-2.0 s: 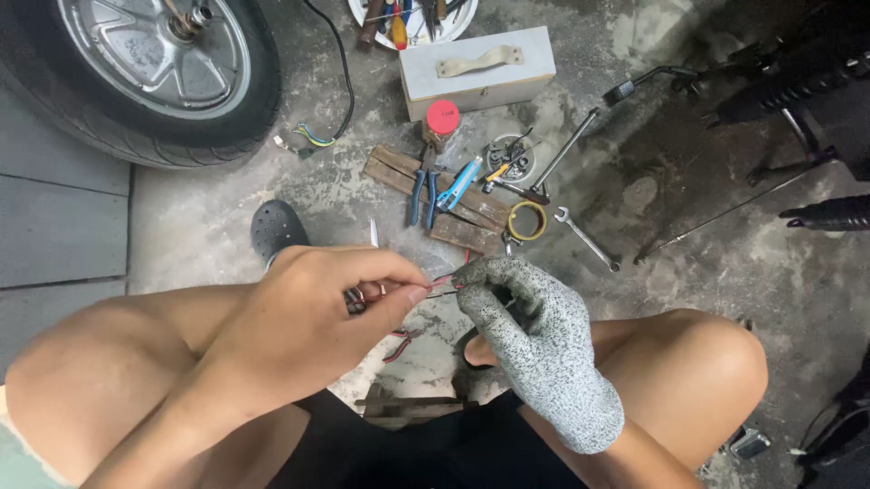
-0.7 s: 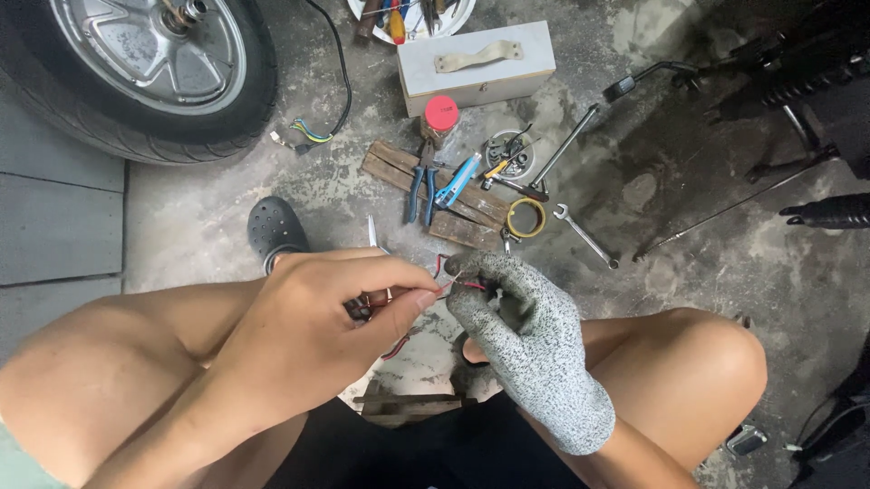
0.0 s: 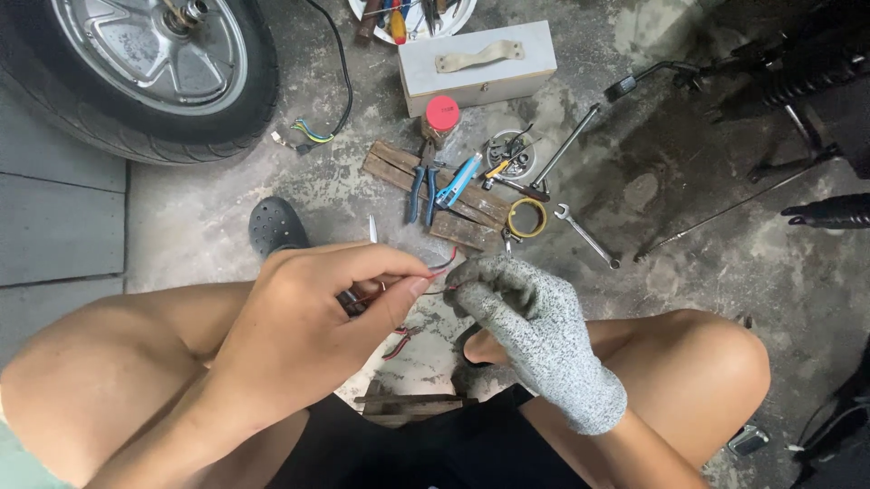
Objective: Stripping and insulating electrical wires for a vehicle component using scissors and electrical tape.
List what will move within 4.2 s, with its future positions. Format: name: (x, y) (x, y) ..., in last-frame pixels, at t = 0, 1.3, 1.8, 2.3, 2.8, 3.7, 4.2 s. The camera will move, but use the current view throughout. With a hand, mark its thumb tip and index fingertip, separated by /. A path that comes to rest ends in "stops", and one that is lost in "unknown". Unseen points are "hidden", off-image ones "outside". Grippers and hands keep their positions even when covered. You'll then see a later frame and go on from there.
small black component with red and black wires: (439, 276) (444, 287) (445, 275) (439, 272) (469, 269) stops
left hand: (414, 286)/(422, 274) (427, 300)/(432, 286) (423, 294)/(427, 279) (408, 263)/(421, 245) (447, 281)/(452, 275) (455, 279)/(456, 263) (459, 282)/(463, 266)
right hand: (473, 293)/(462, 292) (457, 298)/(449, 290) (458, 304)/(448, 294) (485, 285)/(477, 271) (502, 282)/(499, 262) (493, 274)/(489, 258) (489, 277)/(492, 263)

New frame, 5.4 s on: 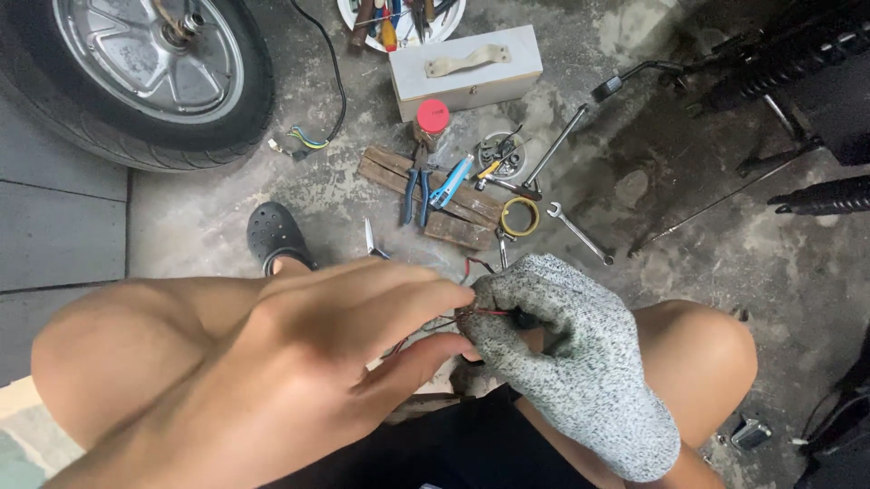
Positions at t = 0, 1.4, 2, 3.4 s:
small black component with red and black wires: (462, 312) (458, 320) (463, 307) (480, 325)
left hand: (449, 360)/(452, 298) (453, 357)/(458, 302) (449, 332)/(454, 308) (445, 346)/(467, 315)
right hand: (478, 332)/(479, 298) (471, 350)/(476, 306) (467, 351)/(474, 295) (481, 353)/(481, 305)

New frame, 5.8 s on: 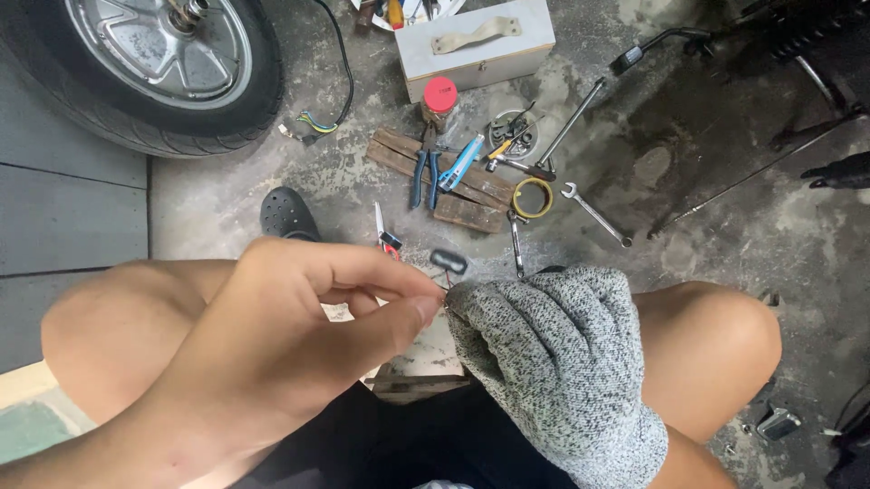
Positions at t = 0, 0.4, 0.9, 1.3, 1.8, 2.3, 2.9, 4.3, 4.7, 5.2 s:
small black component with red and black wires: (447, 269) (441, 270) (456, 287) (434, 289) (434, 290) (442, 312) (430, 301) (426, 332) (438, 312) (444, 336)
left hand: (425, 320)/(440, 317) (430, 323)/(437, 318) (372, 342)/(406, 321) (389, 289)/(400, 280) (422, 314)/(427, 308) (379, 346)/(409, 342) (424, 322)/(417, 365) (400, 346)/(414, 351) (403, 375)/(412, 354) (415, 374)/(436, 334)
right hand: (444, 477)/(446, 438) outside/(469, 433) (455, 369)/(453, 309) (453, 344)/(451, 303) (456, 355)/(452, 297) (453, 367)/(450, 326) (459, 374)/(454, 322) (444, 475)/(442, 432) (439, 462)/(443, 422) (471, 423)/(471, 401)

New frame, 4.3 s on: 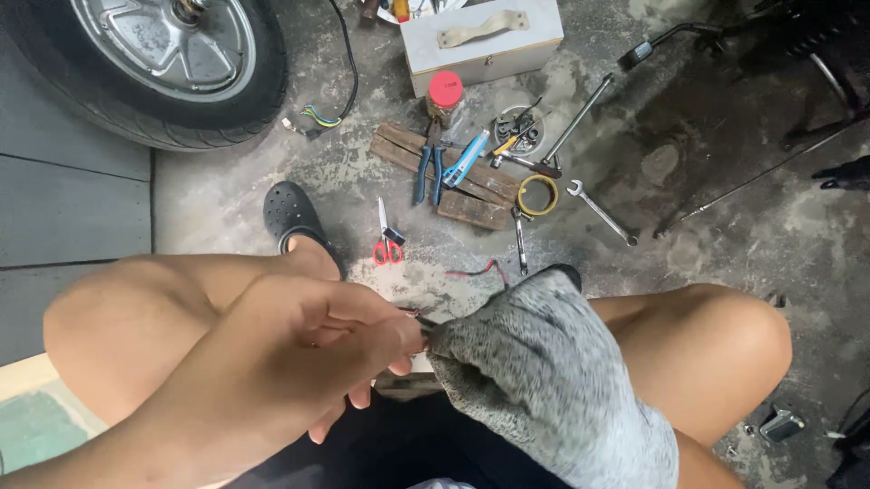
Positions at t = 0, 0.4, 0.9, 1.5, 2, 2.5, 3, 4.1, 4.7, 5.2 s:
small black component with red and black wires: (427, 327) (439, 307) (445, 332) (452, 367) (463, 374) (437, 342) (431, 344) (463, 340) (448, 360) (443, 342)
left hand: (400, 342)/(414, 347) (403, 371)/(412, 350) (415, 371)/(437, 330) (448, 388)/(443, 368) (449, 388)/(437, 374) (380, 336)/(417, 302) (359, 374)/(425, 312) (437, 365)/(443, 336) (426, 363)/(426, 331) (417, 361)/(411, 340)
right hand: (444, 473)/(442, 429) (439, 459)/(444, 420) (471, 420)/(471, 398) (492, 374)/(478, 355) (506, 373)/(487, 356) (523, 332)/(490, 307) (519, 335)/(492, 322) (486, 359)/(477, 321) (481, 374)/(469, 330) (464, 368)/(454, 325)

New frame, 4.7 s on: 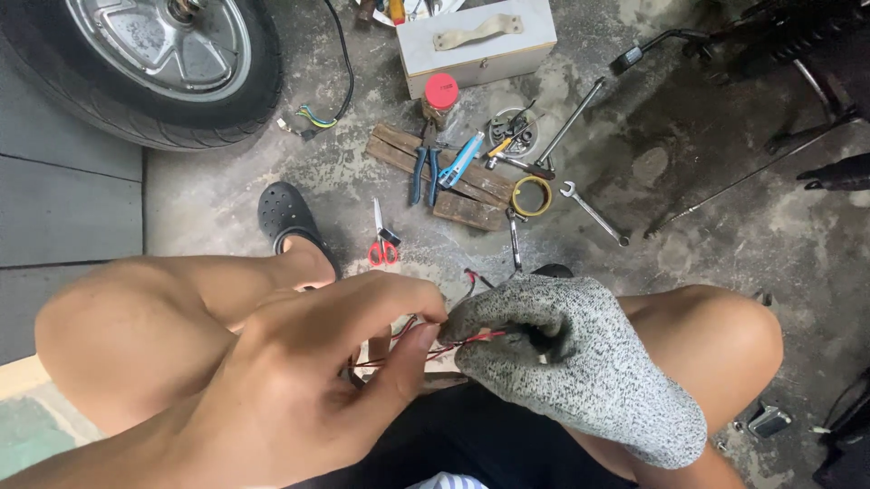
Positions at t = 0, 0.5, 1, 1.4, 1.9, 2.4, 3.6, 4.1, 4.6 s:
small black component with red and black wires: (446, 345) (441, 327) (437, 325) (448, 284) (449, 279) (440, 387) (441, 373) (451, 344) (436, 320)
left hand: (425, 346)/(426, 313) (416, 345)/(411, 322) (410, 339)/(407, 320) (391, 335)/(404, 352) (402, 345)/(404, 350) (314, 337)/(386, 393) (368, 365)/(396, 332) (421, 380)/(416, 342) (415, 331)/(409, 316)
right hand: (478, 361)/(466, 318) (462, 355)/(451, 313) (447, 343)/(446, 311) (476, 373)/(441, 331) (480, 379)/(438, 326) (446, 418)/(436, 389) (442, 406)/(429, 370) (457, 367)/(445, 348) (456, 335)/(444, 313)

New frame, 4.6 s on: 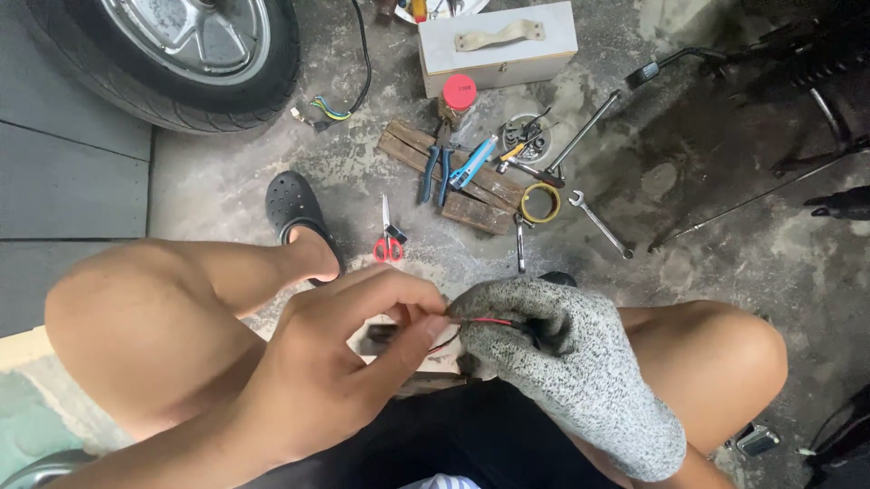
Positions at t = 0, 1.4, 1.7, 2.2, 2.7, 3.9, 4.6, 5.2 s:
small black component with red and black wires: (458, 322) (463, 317) (461, 315) (461, 315) (461, 318) (457, 322) (457, 317) (468, 257)
left hand: (440, 332)/(435, 318) (430, 320)/(432, 302) (438, 323)/(436, 303) (443, 325)/(441, 305) (437, 320)/(433, 304) (435, 332)/(432, 320) (436, 328)/(439, 312) (443, 260)/(447, 242)
right hand: (475, 338)/(463, 315) (473, 362)/(460, 304) (479, 329)/(464, 311) (475, 320)/(467, 317) (477, 326)/(468, 314) (480, 338)/(476, 304) (477, 332)/(474, 299) (495, 278)/(497, 242)

